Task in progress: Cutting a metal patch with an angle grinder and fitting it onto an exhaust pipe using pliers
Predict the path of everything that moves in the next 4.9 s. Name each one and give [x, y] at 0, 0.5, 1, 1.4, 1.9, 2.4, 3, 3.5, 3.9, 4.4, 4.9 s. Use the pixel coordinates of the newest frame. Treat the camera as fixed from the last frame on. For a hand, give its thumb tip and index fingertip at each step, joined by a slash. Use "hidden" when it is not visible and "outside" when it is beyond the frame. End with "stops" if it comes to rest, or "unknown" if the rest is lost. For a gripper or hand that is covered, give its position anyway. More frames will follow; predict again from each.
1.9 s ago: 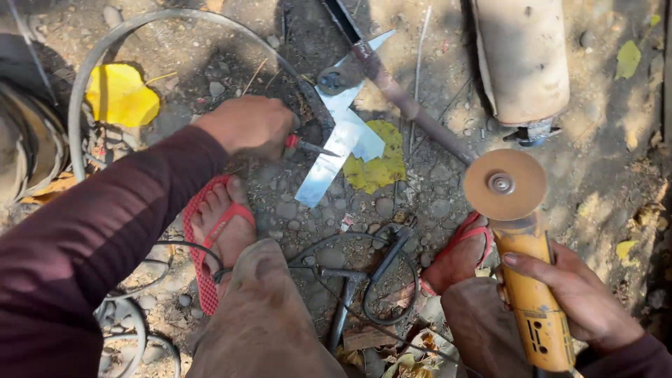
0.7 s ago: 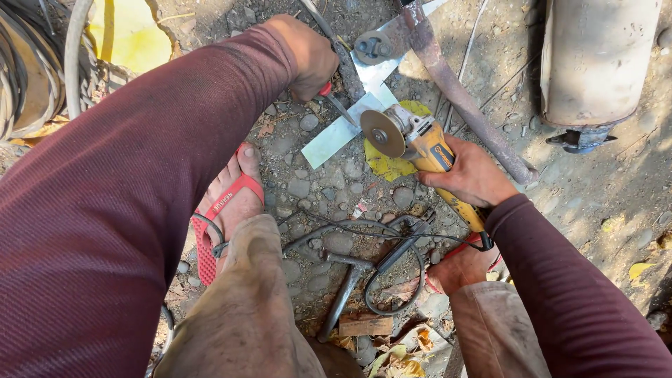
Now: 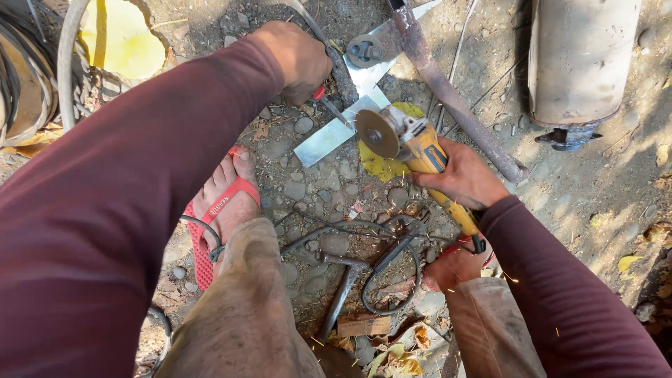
yellow angle grinder: [425, 155] [516, 260] [511, 246] [508, 252] [510, 257] [514, 257] [504, 252] [487, 221] [474, 208] [468, 204] [464, 211]
red-handled pliers: [324, 101] [307, 87] [253, 176] [259, 169] [258, 150] [282, 135] [296, 126] [338, 202] stops
rectangular sheet metal patch: [332, 134] [349, 131] [349, 131] [349, 131] [351, 111] [369, 97] [366, 111] [389, 175] [381, 175] stops
left hand: [289, 95]/[294, 85] [295, 102]/[290, 96] [255, 214]/[268, 192] [247, 193]/[245, 201] [244, 173]/[231, 180] [262, 156]/[252, 147] [278, 144]/[270, 123] [331, 222]/[318, 215] [331, 223]/[313, 229] [334, 223]/[314, 226] [328, 225]/[316, 221]
right hand: [420, 188]/[420, 157] [507, 276]/[497, 253] [501, 254]/[498, 242] [496, 261]/[495, 243] [497, 266]/[496, 248] [502, 268]/[500, 253] [494, 259]/[487, 244] [472, 233]/[477, 219] [461, 230]/[469, 215] [450, 225]/[464, 213] [451, 232]/[458, 220]

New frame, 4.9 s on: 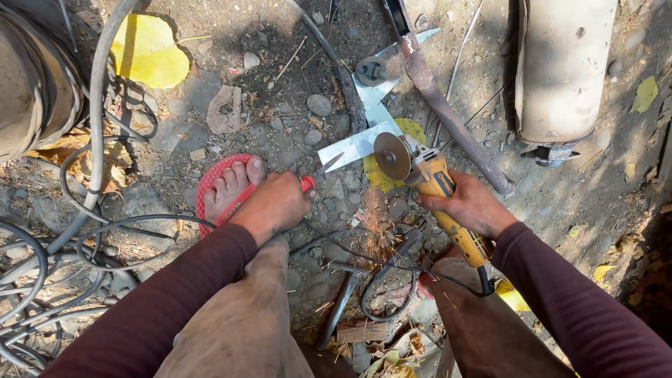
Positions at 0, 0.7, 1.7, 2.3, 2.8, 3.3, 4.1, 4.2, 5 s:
yellow angle grinder: [435, 187] [439, 185] [438, 176] [435, 176] [438, 166] [436, 172] [448, 172] [472, 169] [392, 140]
red-handled pliers: [314, 176] [318, 179] [321, 178] [319, 177] [321, 176] [320, 173] [318, 175] [313, 168] [269, 173]
rectangular sheet metal patch: [352, 148] [354, 149] [354, 151] [352, 150] [355, 150] [354, 147] [351, 148] [349, 132] [301, 49]
left hand: [307, 200]/[296, 198] [309, 198]/[296, 198] [305, 200]/[299, 198] [308, 199]/[298, 195] [307, 199]/[300, 195] [308, 199]/[300, 195] [315, 194]/[305, 194] [318, 192]/[304, 197] [324, 225]/[299, 213]
right hand: [423, 205]/[430, 196] [415, 199]/[443, 175] [419, 190]/[444, 163] [421, 191]/[433, 186] [419, 184]/[440, 161] [419, 188]/[431, 179] [436, 183]/[447, 178] [450, 175]/[463, 168] [403, 101]/[392, 114]

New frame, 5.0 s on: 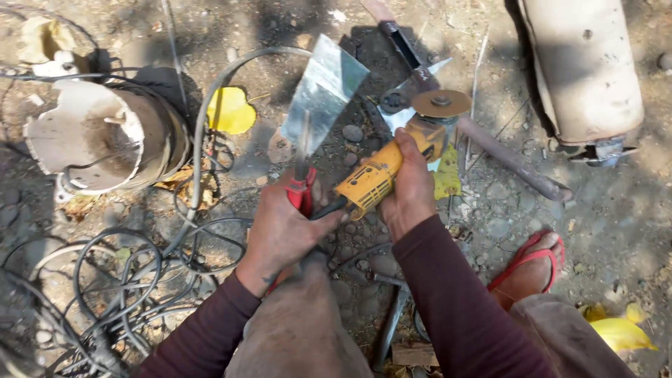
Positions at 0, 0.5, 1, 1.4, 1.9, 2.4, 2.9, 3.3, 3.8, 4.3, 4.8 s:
yellow angle grinder: [399, 158] [352, 122] [134, 114] [135, 104] [141, 109] [90, 117] stops
red-handled pliers: [300, 173] [138, 221] [54, 309] [76, 284] [106, 268] [44, 279] outside [42, 255] [361, 187] [320, 159] [311, 163]
rectangular sheet metal patch: [323, 92] [53, 137] outside outside [38, 238] outside outside outside [388, 157] [339, 121] [323, 124]
rusty exhaust pipe: [425, 80] [425, 80] [425, 80] [425, 80] [425, 80] [425, 80] [425, 80] [425, 80] [425, 80] [440, 80] [434, 116]
left hand: [342, 216]/[321, 204] [207, 213]/[182, 238] [111, 276]/[110, 303] [132, 258]/[129, 283] [155, 249]/[148, 273] [101, 246]/[104, 268] [72, 246]/[58, 272] [131, 230]/[122, 256] [348, 215]/[346, 199] [335, 182]/[323, 183] [325, 182]/[318, 179]
right hand: [403, 125]/[398, 138] [315, 112]/[326, 113] [82, 163]/[103, 126] [76, 136]/[96, 101] [89, 140]/[112, 86] [99, 170]/[73, 121] [169, 246]/[175, 265] [282, 240]/[279, 224] [339, 186]/[343, 179] [457, 141]/[480, 117] [469, 155]/[486, 157]

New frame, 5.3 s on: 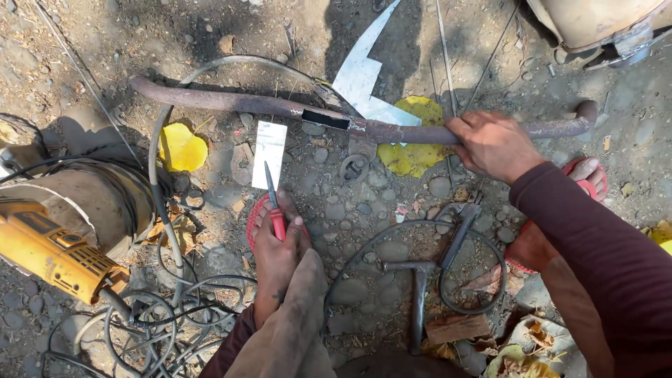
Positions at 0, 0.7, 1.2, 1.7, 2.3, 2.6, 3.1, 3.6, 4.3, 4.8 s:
red-handled pliers: [275, 208] [273, 205] [301, 164] [313, 156] [317, 153] [314, 155] [316, 157] [318, 155] stops
rectangular sheet metal patch: [269, 155] [270, 154] [342, 141] [359, 146] [363, 142] [358, 146] [361, 151] stops
rusty exhaust pipe: [368, 129] [400, 145] [395, 136] [405, 145] stops
black welding electrode holder: [462, 231] [462, 231] [462, 231] [462, 231] [492, 247] [473, 238] [464, 223] [455, 221] [452, 211] [436, 180]
left hand: [298, 224]/[293, 220] [297, 222]/[290, 216] [293, 183]/[291, 172] [311, 172]/[301, 161] [309, 170]/[304, 163] [313, 172]/[297, 171] [310, 171]/[286, 171] [312, 171]/[291, 168] [312, 166]/[298, 157] [312, 168]/[297, 162]
right hand: [461, 143]/[456, 123] [483, 148]/[491, 142] [464, 148]/[465, 123] [512, 217]/[520, 214] [469, 262]/[485, 255] [468, 267]/[483, 252] [468, 253]/[481, 230] [461, 250]/[472, 232] [458, 233]/[465, 218] [447, 198]/[451, 185]

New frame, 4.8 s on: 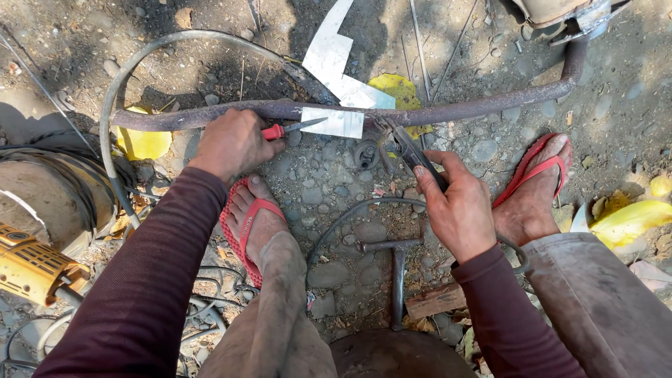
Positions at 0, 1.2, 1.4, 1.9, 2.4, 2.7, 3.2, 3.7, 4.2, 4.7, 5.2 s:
black welding electrode holder: [411, 151] [411, 144] [410, 138] [411, 119] [398, 105] [399, 119] [402, 125] [402, 125] [338, 86] [346, 95] [346, 75]
left hand: [278, 148]/[261, 143] [283, 152]/[264, 148] [284, 152]/[265, 149] [283, 149]/[261, 152] [283, 149]/[259, 152] [286, 151]/[261, 149] [287, 151]/[268, 148] [290, 149]/[271, 146] [293, 149]/[275, 145] [292, 148]/[274, 144] [287, 149]/[270, 145]
right hand: [422, 169]/[426, 156] [423, 160]/[424, 145] [427, 154]/[425, 141] [435, 132]/[432, 116] [416, 103]/[426, 113] [424, 125]/[421, 105] [418, 135]/[420, 119] [424, 129]/[419, 115] [350, 91]/[361, 85] [361, 117]/[365, 96] [357, 99]/[366, 92]

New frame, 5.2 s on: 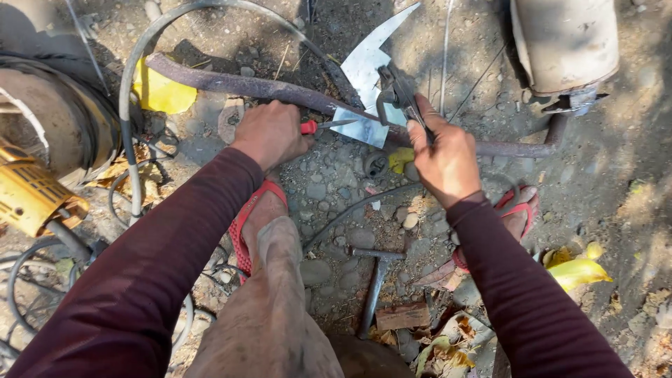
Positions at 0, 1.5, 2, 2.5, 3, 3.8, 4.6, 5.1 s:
black welding electrode holder: [404, 97] [390, 103] [391, 99] [383, 102] [370, 104] [387, 106] stops
right hand: [410, 120]/[412, 117] [401, 113]/[402, 97] [399, 116]/[398, 95] [397, 112]/[391, 97] [383, 132]/[376, 101] [397, 121]/[398, 102] [389, 118]/[384, 99] [396, 115]/[394, 100]

